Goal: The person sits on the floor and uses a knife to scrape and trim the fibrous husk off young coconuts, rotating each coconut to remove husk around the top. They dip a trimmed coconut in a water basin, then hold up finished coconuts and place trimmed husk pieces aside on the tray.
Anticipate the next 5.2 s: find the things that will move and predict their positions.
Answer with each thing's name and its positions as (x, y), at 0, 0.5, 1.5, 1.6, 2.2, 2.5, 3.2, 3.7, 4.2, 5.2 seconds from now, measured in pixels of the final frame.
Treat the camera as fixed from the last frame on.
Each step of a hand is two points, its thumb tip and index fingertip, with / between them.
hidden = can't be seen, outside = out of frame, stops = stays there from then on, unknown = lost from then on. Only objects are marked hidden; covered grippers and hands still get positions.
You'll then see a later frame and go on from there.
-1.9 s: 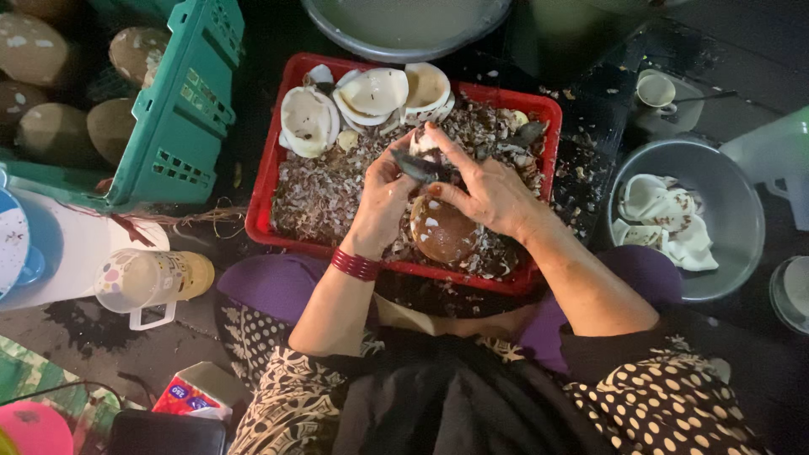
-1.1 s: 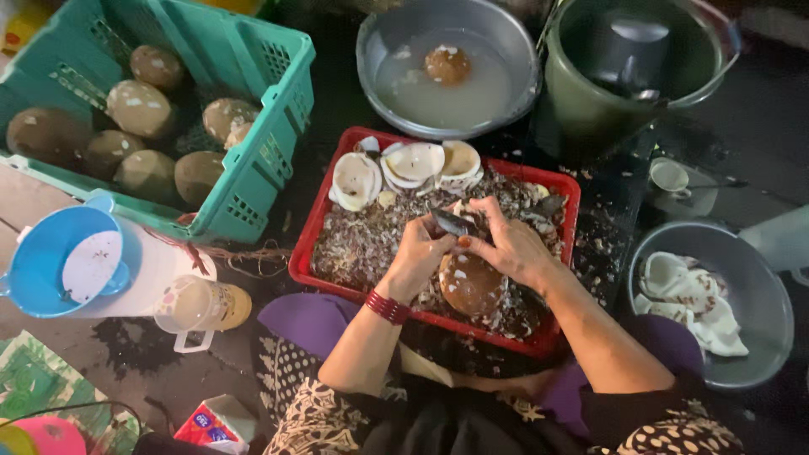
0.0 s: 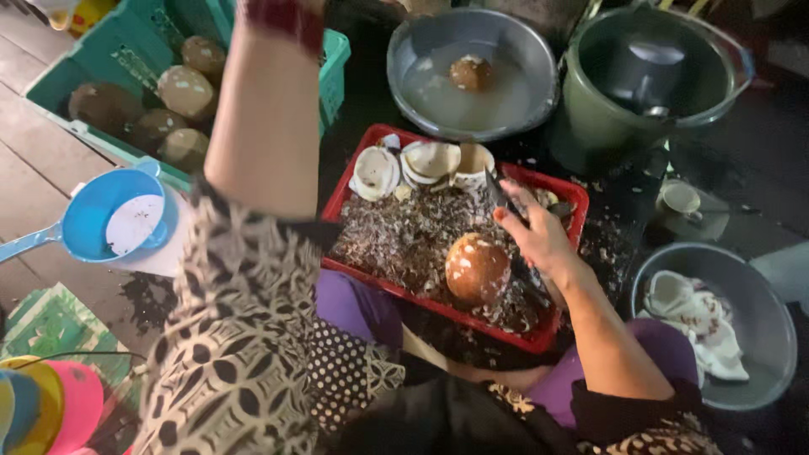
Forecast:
small dark paring knife: (501, 197) (484, 211) (469, 214) (470, 215) (469, 217) (479, 203) (480, 215) stops
small white piece of coconut flesh: (473, 217) (469, 189) (455, 223) (456, 223) (472, 213) (473, 223) (467, 220) (464, 216) (468, 220) (474, 223)
left hand: (409, 46)/(421, 2) (454, 207)/(462, 175) (467, 228)/(476, 214) (472, 228)/(478, 217) (462, 230)/(471, 213) (467, 230)/(475, 214) (454, 223)/(463, 200) (455, 219)/(462, 201) (463, 226)/(466, 208) (464, 228)/(464, 211)
right hand: (499, 215)/(505, 188) (491, 232)/(511, 178) (473, 231)/(483, 201) (478, 230)/(486, 208) (472, 237)/(482, 198) (479, 221)/(488, 207) (486, 234)/(497, 191) (480, 229)/(494, 203) (484, 226)/(496, 210) (482, 233)/(485, 216)

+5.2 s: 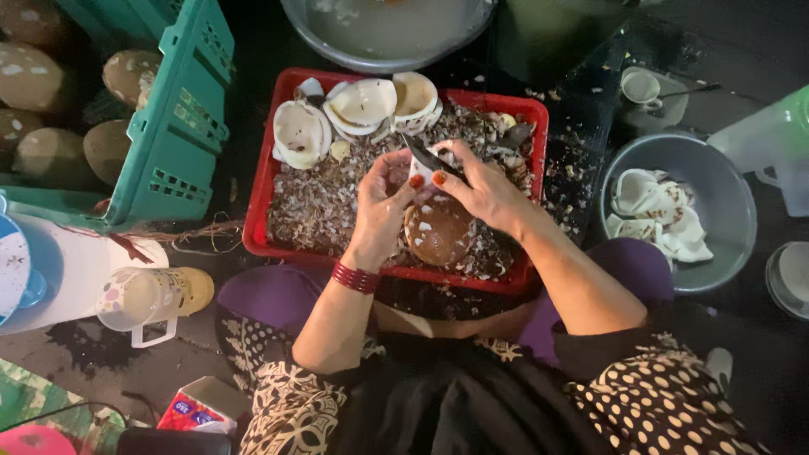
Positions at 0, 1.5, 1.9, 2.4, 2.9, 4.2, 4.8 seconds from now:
small dark paring knife: (429, 157) hidden hidden hidden hidden (500, 229) (500, 229)
small white piece of coconut flesh: (427, 167) (402, 43) (412, 28) (425, 10) hidden hidden hidden
large knife with wooden handle: hidden (453, 178) (453, 178) (453, 178) (453, 178) (453, 178) (461, 156)
left hand: (417, 176)/(413, 156) (372, 116)/(342, 93) (380, 71)/(378, 77) (367, 57)/(373, 43) (312, 164)/(303, 150) (121, 110)/(111, 78) (116, 123)/(113, 114)
right hand: (438, 178)/(438, 156) (401, 40)/(391, 28) (429, 59)/(428, 56) (421, 14)/outside (671, 183)/(689, 159) (496, 196)/(489, 163) (510, 184)/(499, 158)

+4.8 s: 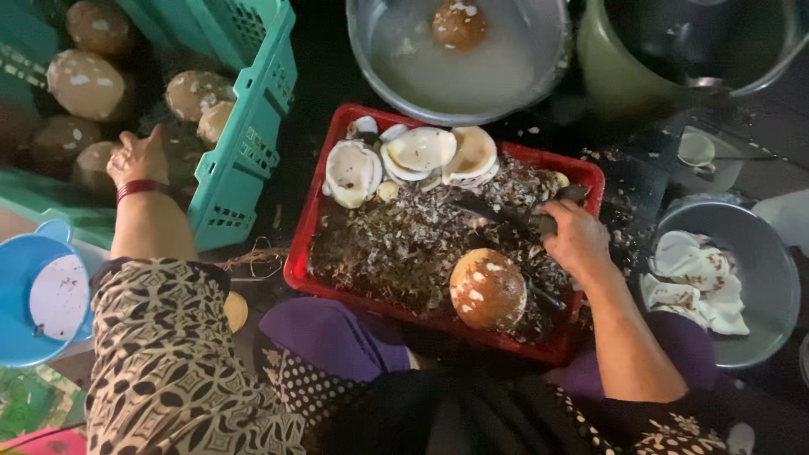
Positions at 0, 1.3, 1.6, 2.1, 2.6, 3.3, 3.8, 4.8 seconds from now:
small dark paring knife: (544, 294) (544, 294) (544, 294) (531, 272) (522, 266) (513, 283) (510, 258) (482, 311)
left hand: (167, 132)/(165, 122) (461, 154)/(453, 126) (473, 270)/(462, 226) (482, 321)/(480, 233) (491, 299)/(474, 233) (488, 302)/(469, 230) (505, 301)/(489, 235) (485, 299)/(470, 236)
right hand: (549, 235)/(541, 207) (551, 216)/(552, 198) (535, 238)/(531, 229) (521, 258)/(518, 220) (504, 241)/(500, 225) (501, 249)/(495, 232) (509, 240)/(503, 229) (488, 274)/(482, 257)

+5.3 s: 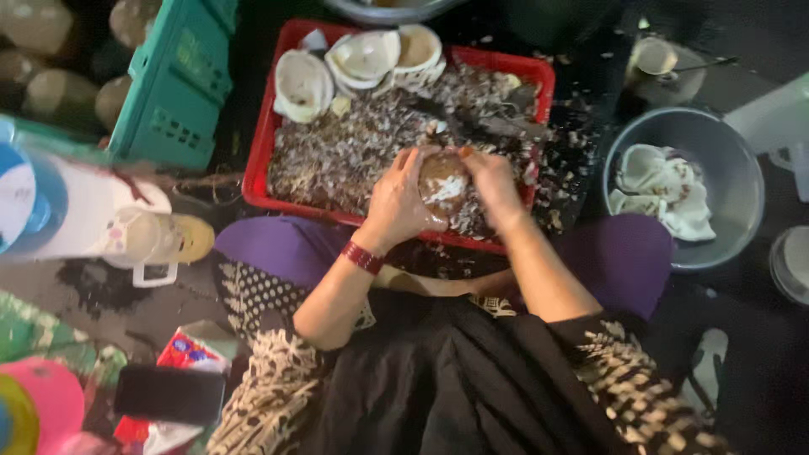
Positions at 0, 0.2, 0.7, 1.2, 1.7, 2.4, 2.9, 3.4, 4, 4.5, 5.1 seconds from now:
small dark paring knife: (436, 162) (442, 155) (457, 137) (432, 157) (408, 176) (416, 171) (448, 125) hidden hidden (454, 121) hidden
whole brown-skinned coconut: (442, 183) (432, 178) (436, 179) (437, 185) (426, 173) (428, 175) (432, 176) (438, 176) (432, 173) (444, 177) (437, 173)
right hand: (455, 162)/(448, 162) (462, 169)/(457, 170) (451, 160)/(443, 150) (453, 167)/(449, 157) (447, 168)/(443, 159) (454, 164)/(444, 150) (444, 160)/(436, 149) (454, 161)/(447, 149) (455, 163)/(445, 151) (450, 149)/(444, 142) (456, 166)/(455, 156)

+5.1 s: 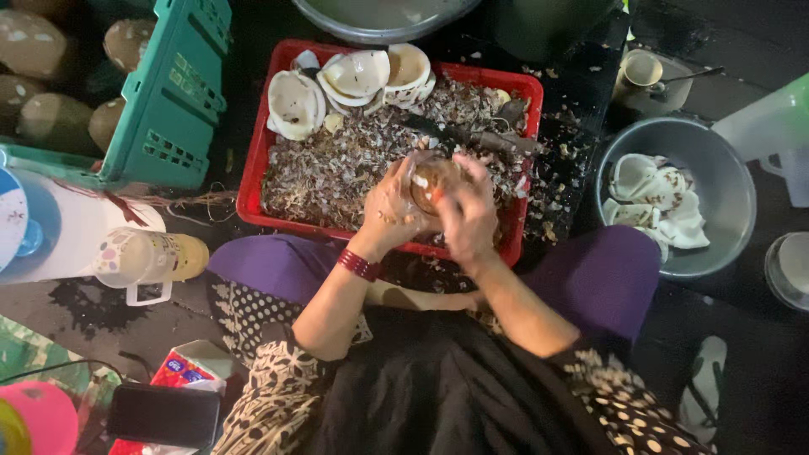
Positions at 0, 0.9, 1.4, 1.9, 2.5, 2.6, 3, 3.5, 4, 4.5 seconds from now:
small dark paring knife: hidden hidden hidden hidden hidden (407, 188) (421, 174) (437, 157) (452, 141) hidden
left hand: (448, 218)/(428, 151) (440, 222)/(431, 156) (438, 223)/(425, 154) (440, 222)/(426, 158) (438, 219)/(428, 153) (436, 222)/(426, 156) (437, 223)/(422, 160) (430, 199)/(423, 151) (442, 229)/(415, 151) (445, 221)/(420, 152)
right hand: (448, 180)/(447, 171) (448, 166)/(440, 159) (449, 178)/(444, 176) (442, 176)/(435, 168) (450, 174)/(442, 167) (442, 177)/(439, 166) (436, 170)/(433, 182) (440, 175)/(436, 171) (455, 158)/(444, 165) (444, 170)/(439, 168)

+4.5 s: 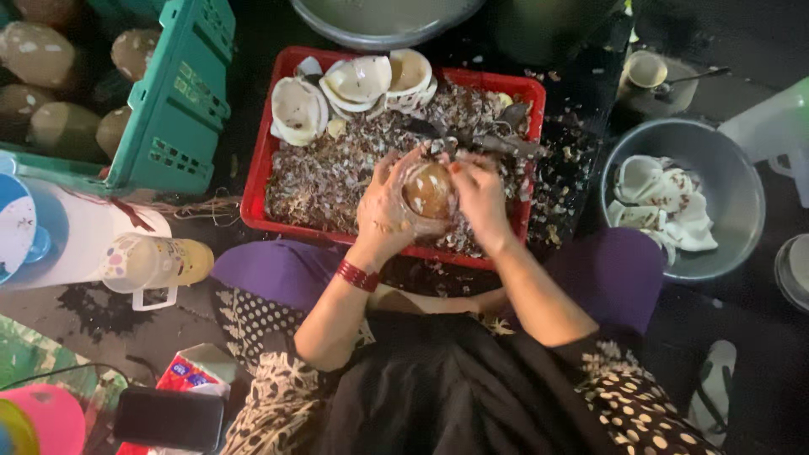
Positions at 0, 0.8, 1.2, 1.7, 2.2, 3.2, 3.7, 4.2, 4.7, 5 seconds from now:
small dark paring knife: hidden hidden hidden (415, 179) (426, 168) (452, 144) (469, 153) (416, 174) (485, 137) (485, 139)
left hand: (448, 225)/(422, 157) (445, 229)/(432, 168) (450, 225)/(427, 159) (439, 209)/(432, 158) (440, 231)/(429, 166) (443, 226)/(429, 163) (450, 226)/(432, 161) (449, 222)/(433, 161) (442, 224)/(439, 157) (435, 229)/(420, 172)
right hand: (446, 174)/(441, 172) (443, 180)/(438, 177) (451, 170)/(444, 169) (452, 171)/(449, 164) (448, 161)/(436, 168) (443, 160)/(438, 162) (470, 158)/(462, 154) (452, 165)/(447, 157) (489, 153)/(478, 148) (484, 155)/(473, 148)

